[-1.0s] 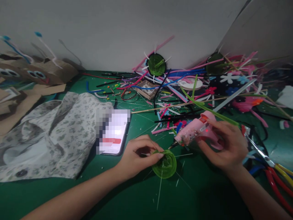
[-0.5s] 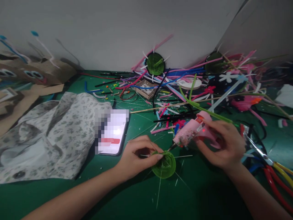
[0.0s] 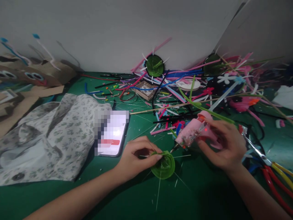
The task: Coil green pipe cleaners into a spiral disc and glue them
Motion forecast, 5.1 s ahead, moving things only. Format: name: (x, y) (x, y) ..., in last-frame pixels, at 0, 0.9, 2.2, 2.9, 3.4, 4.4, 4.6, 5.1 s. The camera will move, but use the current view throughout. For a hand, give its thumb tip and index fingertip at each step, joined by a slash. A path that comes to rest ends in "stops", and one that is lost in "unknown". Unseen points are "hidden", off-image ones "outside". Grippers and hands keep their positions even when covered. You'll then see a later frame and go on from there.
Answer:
long green pipe cleaner: hidden (190, 117) outside (232, 169) (228, 174) (224, 187) (222, 189) (244, 182)
left hand: (159, 156)/(161, 154) (161, 160)/(162, 160) (162, 157)/(161, 154) (160, 154)/(160, 153) (160, 154)/(161, 153) (161, 154)/(162, 152) (162, 155)/(162, 152) (163, 160)/(162, 157)
right hand: (198, 136)/(206, 119) (201, 132)/(200, 122) (252, 120)/(248, 110) (178, 152)/(185, 151) (177, 153)/(183, 155) (214, 162)/(213, 150) (203, 167)/(208, 150) (178, 154)/(174, 154)

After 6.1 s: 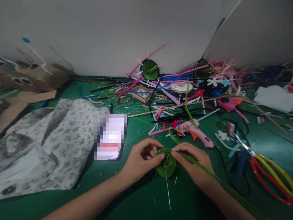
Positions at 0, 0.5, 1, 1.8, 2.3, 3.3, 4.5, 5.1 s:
green pipe cleaner spiral disc: (166, 163) (166, 165) (165, 167) (164, 168) (164, 168) (164, 168) (157, 155) (176, 160)
long green pipe cleaner: (215, 178) (217, 180) (217, 180) (218, 179) (219, 179) (221, 175) (232, 195) (271, 129)
left hand: (165, 156)/(162, 149) (163, 156)/(163, 153) (164, 157)/(162, 155) (164, 159)/(163, 155) (164, 159)/(162, 156) (164, 158)/(163, 155) (154, 144)/(151, 142) (152, 139)/(157, 137)
right hand: (173, 151)/(173, 154) (172, 152)/(172, 155) (170, 154)/(171, 156) (169, 156)/(170, 156) (169, 156)/(168, 154) (170, 157)/(169, 149) (161, 148)/(158, 139) (176, 151)/(170, 144)

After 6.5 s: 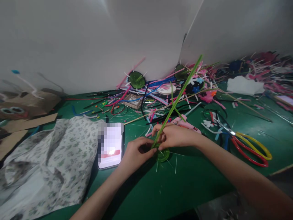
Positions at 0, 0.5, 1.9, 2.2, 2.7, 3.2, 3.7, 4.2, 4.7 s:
green pipe cleaner spiral disc: (163, 153) (158, 148) stops
pink hot glue gun: (183, 123) (183, 123) (171, 126) stops
long green pipe cleaner: (178, 98) (164, 107) (169, 114) (170, 110) (172, 112) stops
left hand: (155, 149)/(156, 145) (153, 144)/(153, 144) stops
right hand: (160, 150)/(153, 140) (160, 140)/(159, 126) (178, 130)/(176, 124) (178, 131)/(175, 124) (178, 130)/(176, 123) (178, 132)/(175, 124) stops

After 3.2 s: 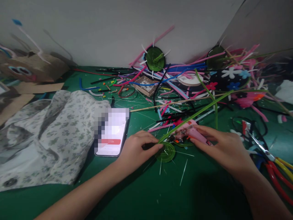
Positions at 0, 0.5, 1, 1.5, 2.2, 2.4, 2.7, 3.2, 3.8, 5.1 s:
green pipe cleaner spiral disc: (166, 152) (166, 152) (166, 152) (166, 153) (167, 156) (168, 157) (167, 157) (167, 156) (167, 156) (163, 147)
pink hot glue gun: (190, 131) (191, 132) (191, 132) (192, 132) (196, 126) stops
long green pipe cleaner: (198, 111) (198, 112) (196, 113) (197, 112) (217, 104) (212, 114) (202, 110) (241, 141) (232, 179) (231, 190)
left hand: (161, 146)/(160, 145) (162, 146)/(160, 146) (162, 146)/(160, 145) (162, 146)/(161, 145) (163, 150)/(163, 149) (163, 150)/(163, 149) (163, 150)/(163, 149) (163, 150)/(163, 148) (163, 149)/(163, 148) (158, 139)/(159, 139)
right hand: (196, 138)/(193, 127) (195, 139)/(193, 128) (195, 138)/(194, 128) (196, 139)/(194, 127) (185, 135)/(184, 131) (182, 143)/(183, 131) (175, 134)/(179, 123) (179, 140)/(177, 137) (192, 155)/(180, 147) (173, 146)/(175, 144)

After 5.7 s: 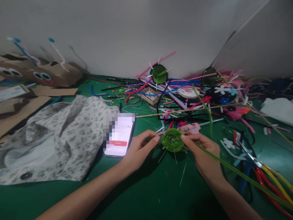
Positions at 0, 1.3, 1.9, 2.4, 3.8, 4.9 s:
long green pipe cleaner: (233, 169) (235, 171) (233, 173) (232, 174) (230, 174) (227, 174)
left hand: (158, 137)/(159, 141) (160, 147)/(164, 145) stops

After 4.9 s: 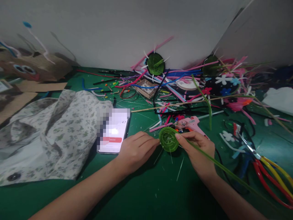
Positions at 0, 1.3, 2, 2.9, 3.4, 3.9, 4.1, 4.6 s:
long green pipe cleaner: (227, 170) (229, 169) (227, 169) (225, 173) (218, 179) (219, 177) (218, 176) (224, 177)
left hand: (156, 144)/(160, 142) (156, 140)/(158, 137) (156, 144)/(157, 144) (157, 146)/(158, 145) (157, 143)/(156, 148) (158, 141)/(150, 150) stops

